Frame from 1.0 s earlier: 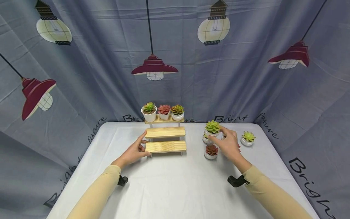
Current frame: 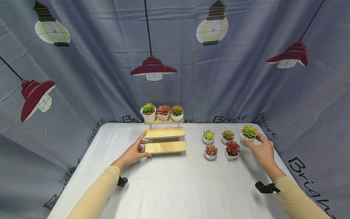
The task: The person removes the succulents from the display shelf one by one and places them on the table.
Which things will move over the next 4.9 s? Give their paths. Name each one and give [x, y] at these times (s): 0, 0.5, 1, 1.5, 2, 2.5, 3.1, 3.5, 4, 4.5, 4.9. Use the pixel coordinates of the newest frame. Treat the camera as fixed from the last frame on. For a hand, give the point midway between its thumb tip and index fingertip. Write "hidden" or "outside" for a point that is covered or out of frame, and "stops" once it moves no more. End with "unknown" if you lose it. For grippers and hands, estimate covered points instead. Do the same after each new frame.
green succulent in round white pot: [249, 133] [256, 142] [255, 150] [254, 152] stops
right hand: [253, 137] [261, 145] [260, 154] [261, 155] [260, 156] [260, 156] [273, 151] [269, 136] [232, 122] [210, 117] [201, 115]

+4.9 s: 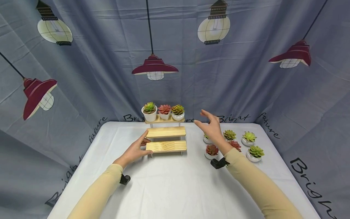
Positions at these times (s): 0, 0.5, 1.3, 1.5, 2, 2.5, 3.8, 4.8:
red-tipped yellow-green succulent in round white pot: [178, 112] [178, 112] [178, 112] [178, 112] [178, 112] [178, 112] [182, 110] [193, 119]
right hand: [202, 115] [192, 115] [185, 114] [184, 114] [183, 114] [183, 114] [187, 112] [199, 121]

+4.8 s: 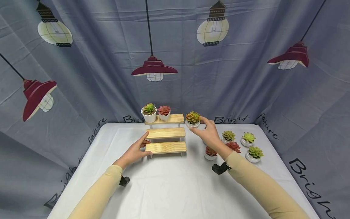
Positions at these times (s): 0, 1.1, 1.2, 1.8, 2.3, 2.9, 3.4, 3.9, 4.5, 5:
red-tipped yellow-green succulent in round white pot: [192, 120] [203, 144] [203, 146] [205, 157] [206, 168] [212, 169] stops
right hand: [198, 122] [209, 146] [210, 148] [211, 158] [211, 169] [216, 171] [217, 173] [217, 173] [218, 173] [227, 164]

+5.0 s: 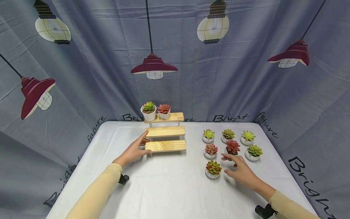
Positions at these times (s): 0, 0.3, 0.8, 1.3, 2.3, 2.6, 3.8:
right hand: [226, 162] [225, 149] [212, 134] [195, 123] [181, 112] [177, 112] [170, 112]

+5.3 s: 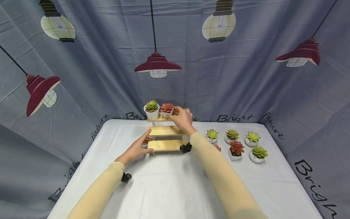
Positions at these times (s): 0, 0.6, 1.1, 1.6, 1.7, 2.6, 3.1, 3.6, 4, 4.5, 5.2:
pink-red succulent in white pot: [167, 109] [170, 107] [175, 107] [183, 111] [186, 112] [210, 127] [225, 136] [236, 150] [238, 161] [239, 169] [241, 172]
right hand: [173, 111] [176, 109] [181, 108] [189, 112] [192, 114] [216, 128] [233, 138] [242, 151] [245, 161] [245, 169] [247, 173]

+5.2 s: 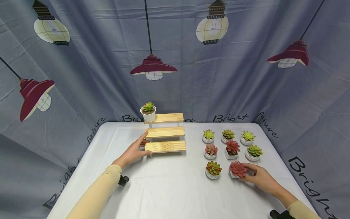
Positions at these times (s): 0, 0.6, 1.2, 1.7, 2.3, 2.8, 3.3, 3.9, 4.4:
right hand: [243, 171] [243, 173] [243, 173] [245, 173] [255, 158] [244, 143] [225, 135] [197, 125] [183, 121]

